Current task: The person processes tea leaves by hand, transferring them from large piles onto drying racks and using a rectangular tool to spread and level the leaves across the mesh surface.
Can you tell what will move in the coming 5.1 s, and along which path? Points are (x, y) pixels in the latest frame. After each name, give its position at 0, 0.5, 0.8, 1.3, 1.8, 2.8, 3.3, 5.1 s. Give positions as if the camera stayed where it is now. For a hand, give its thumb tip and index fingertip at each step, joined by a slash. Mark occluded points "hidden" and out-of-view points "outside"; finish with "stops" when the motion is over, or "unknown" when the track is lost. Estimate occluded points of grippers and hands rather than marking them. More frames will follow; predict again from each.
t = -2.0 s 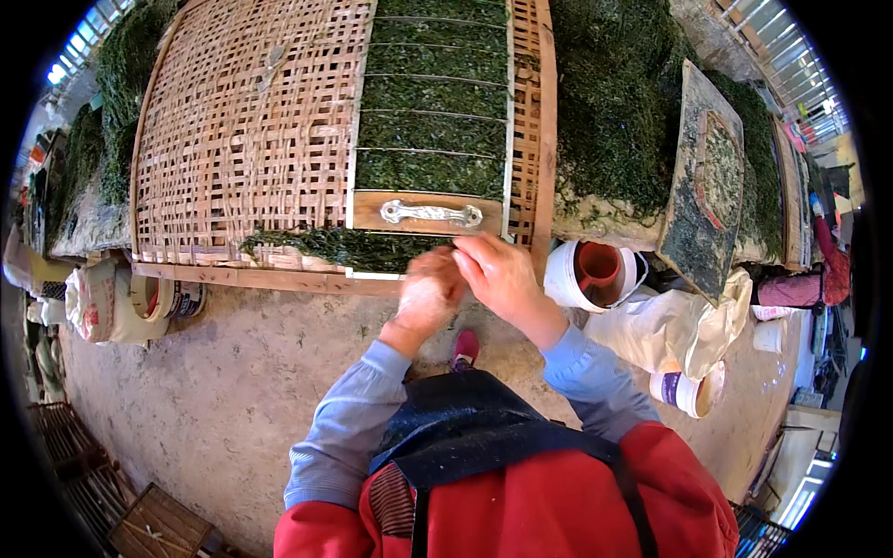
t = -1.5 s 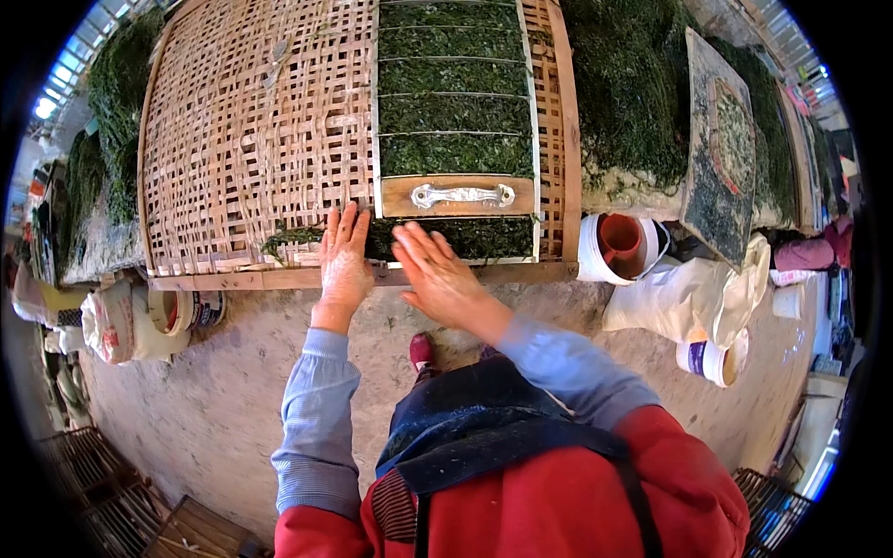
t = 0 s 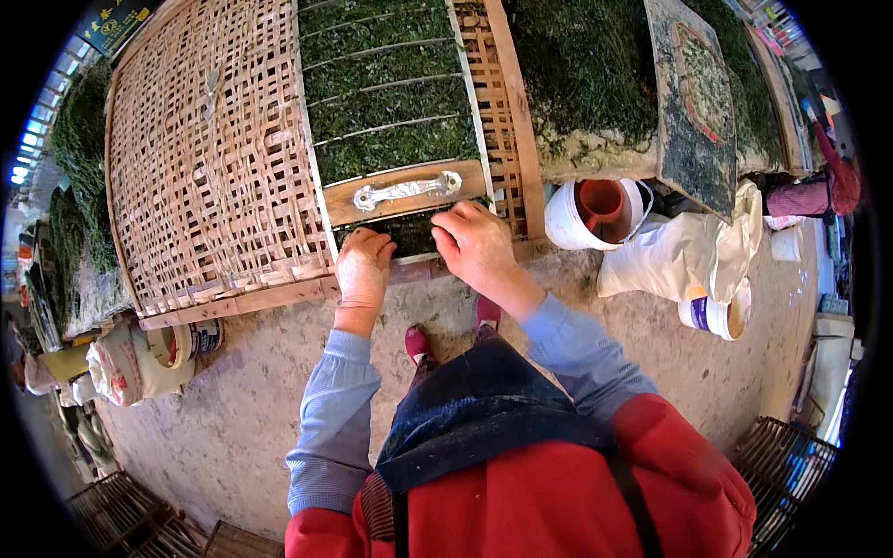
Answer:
wooden trowel with metal handle: (405, 191) (405, 190) (415, 231) (412, 235) (483, 110) (578, 124) stops
left hand: (388, 244)/(385, 237) (329, 240)/(326, 231) (357, 258)/(336, 228) (387, 268)/(366, 229) (363, 306)/(361, 287) (357, 248)/(367, 233) (390, 252)/(387, 245) (317, 270)/(316, 271)
right hand: (439, 235)/(444, 231) (407, 199)/(408, 187) (415, 244)/(409, 224) (426, 231)/(414, 218) (498, 113)/(491, 114) (467, 260)/(451, 238) (454, 256)/(445, 234) (541, 195)/(520, 227)

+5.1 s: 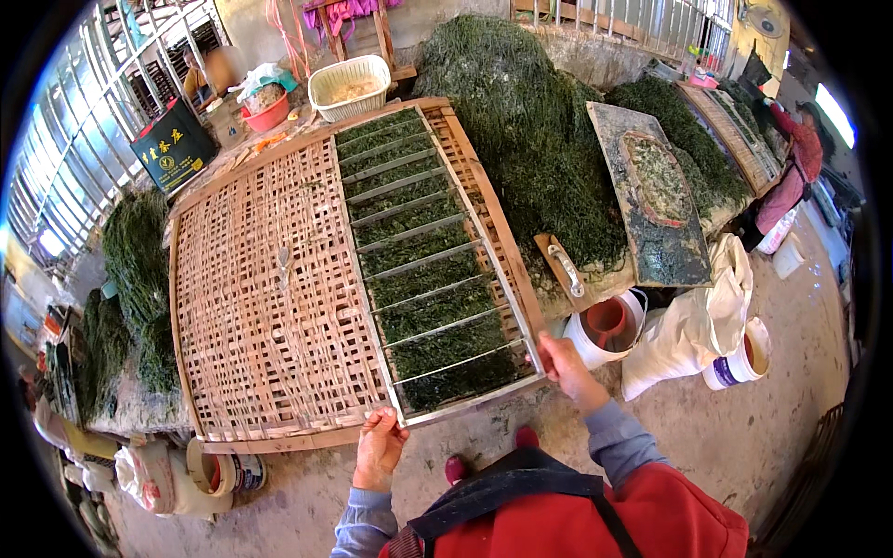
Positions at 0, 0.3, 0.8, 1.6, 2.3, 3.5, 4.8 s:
ladder-like metal frame: (419, 251) (430, 229) (454, 213) (292, 266) (288, 270) (278, 251) (302, 273)
left hand: (388, 411)/(387, 412) (396, 407)/(401, 401) (497, 385)/(492, 379) (289, 415)/(289, 426) (290, 410)/(283, 412) (294, 415)/(287, 416) (281, 414)/(276, 414)
right hand: (543, 334)/(533, 360) (587, 289)/(573, 317) (555, 279)/(547, 304) (381, 360)/(388, 362) (352, 326)/(351, 320) (330, 215)/(331, 215) (627, 328)/(644, 320)

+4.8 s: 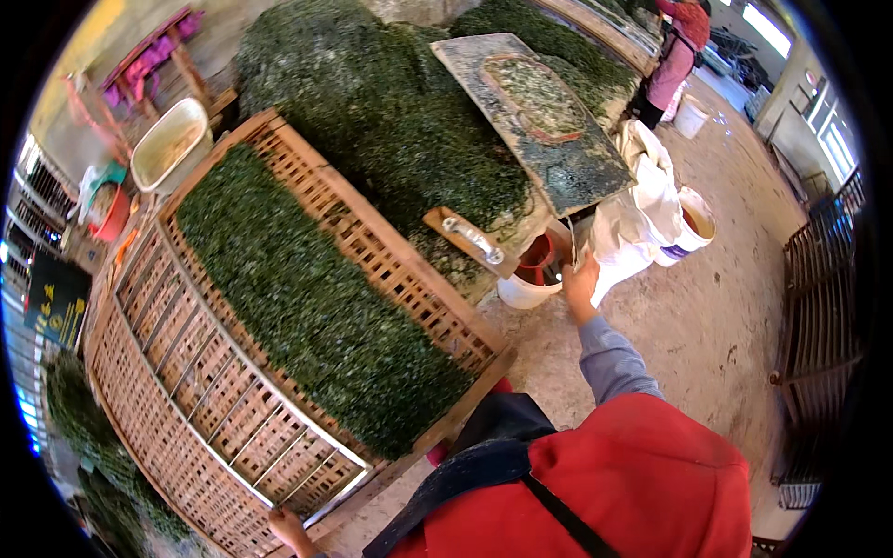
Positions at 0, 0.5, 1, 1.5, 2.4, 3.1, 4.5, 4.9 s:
ladder-like metal frame: (212, 386) (278, 182) (278, 182) (278, 182) (278, 182) (278, 182) (191, 440) (199, 422)
dark rectangular board with raised center: (532, 114) (542, 112) (538, 110) (515, 121) (303, 262) (317, 280) (306, 275) (312, 269)
left hand: (284, 505)/(280, 506) (320, 381)/(311, 370) (473, 144)/(483, 155) (457, 163)/(451, 178) (320, 429)/(333, 429) (315, 441)/(323, 454) (328, 490)/(340, 492) (328, 486)/(340, 490)
right hand: (565, 266)/(581, 250) (590, 204)/(583, 204) (556, 194)/(541, 196) (580, 163)/(578, 175) (467, 242)/(471, 262) (442, 240)/(442, 247) (449, 255)/(471, 258) (456, 251)/(469, 256)

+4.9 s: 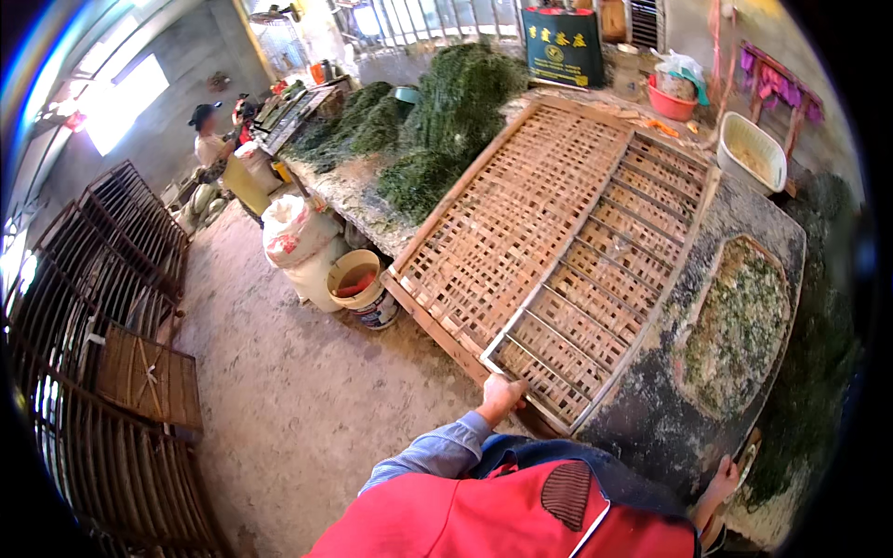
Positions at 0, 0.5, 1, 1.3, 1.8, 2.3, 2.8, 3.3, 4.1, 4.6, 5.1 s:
wooden trowel with metal handle: (746, 458) (746, 458) (746, 458) (746, 458) (746, 458) (746, 458) (746, 458) (755, 456) (750, 234) (762, 241) (762, 241)
ladder-like metal frame: (611, 268) (627, 274) (610, 266) (609, 267) (612, 265) (628, 247) stops
left hand: (523, 384)/(518, 394) (518, 381)/(510, 392) (526, 384)/(517, 394) (525, 387)/(518, 396) (524, 369)/(514, 386) (612, 330)/(614, 323) (710, 297)/(715, 273) (711, 303)/(713, 281) (709, 289)/(705, 275) (701, 310)/(702, 289) (687, 268)/(680, 257)
right hand: (729, 456)/(723, 468) (723, 454)/(721, 468) (726, 449)/(725, 463) (728, 445)/(728, 464) (722, 456)/(718, 469) (721, 505)/(732, 504) (722, 506)/(731, 510) (740, 493)/(742, 496) (773, 248)/(774, 232) (777, 433)/(787, 421) (731, 474)/(764, 467)

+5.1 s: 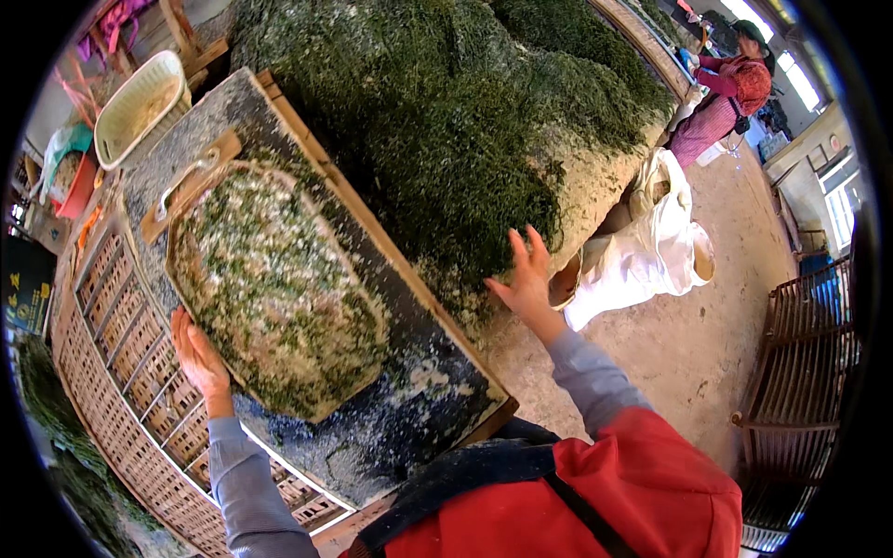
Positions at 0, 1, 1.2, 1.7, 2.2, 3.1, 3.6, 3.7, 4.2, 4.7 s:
bunch of long green leaves: (488, 244) (470, 60) (452, 9) (443, 169) (418, 126) (383, 94) (415, 24) (370, 36) (371, 118) (395, 121)
left hand: (193, 326)/(187, 311) outside outside (430, 104)/(433, 119) (425, 29)/(433, 41) outside outside outside (341, 55)/(367, 60) (408, 45)/(426, 56)
right hand: (496, 278)/(516, 231) (481, 35)/(460, 3) outside (473, 167)/(481, 138) (430, 153)/(440, 123) (415, 152)/(420, 152) (426, 108)/(438, 44) (382, 130)/(389, 94) (446, 131)/(445, 134) (474, 148)/(470, 112)

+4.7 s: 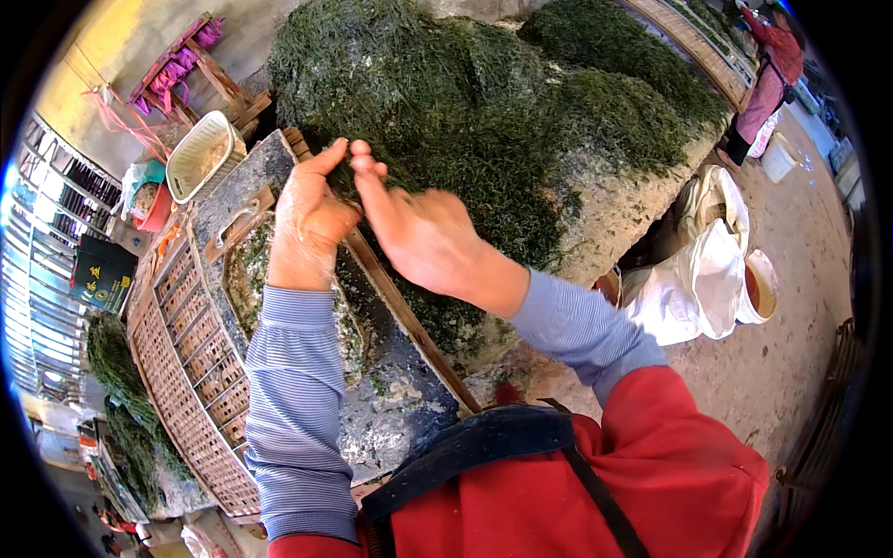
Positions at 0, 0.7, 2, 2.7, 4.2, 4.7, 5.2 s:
bunch of long green leaves: (349, 195) (412, 289) (190, 256) (189, 267) (194, 265) (198, 252) (193, 254)
left hand: (338, 140)/(356, 144) (406, 259)/(423, 257) (174, 278)/(173, 284) (180, 280)/(179, 288) (178, 290)/(174, 285) stops
right hand: (391, 218)/(380, 191) (488, 217)/(405, 242) (204, 192)/(212, 184) (195, 253)/(201, 246) (273, 262)/(274, 243) (468, 274)/(486, 242) (425, 267)/(424, 259)

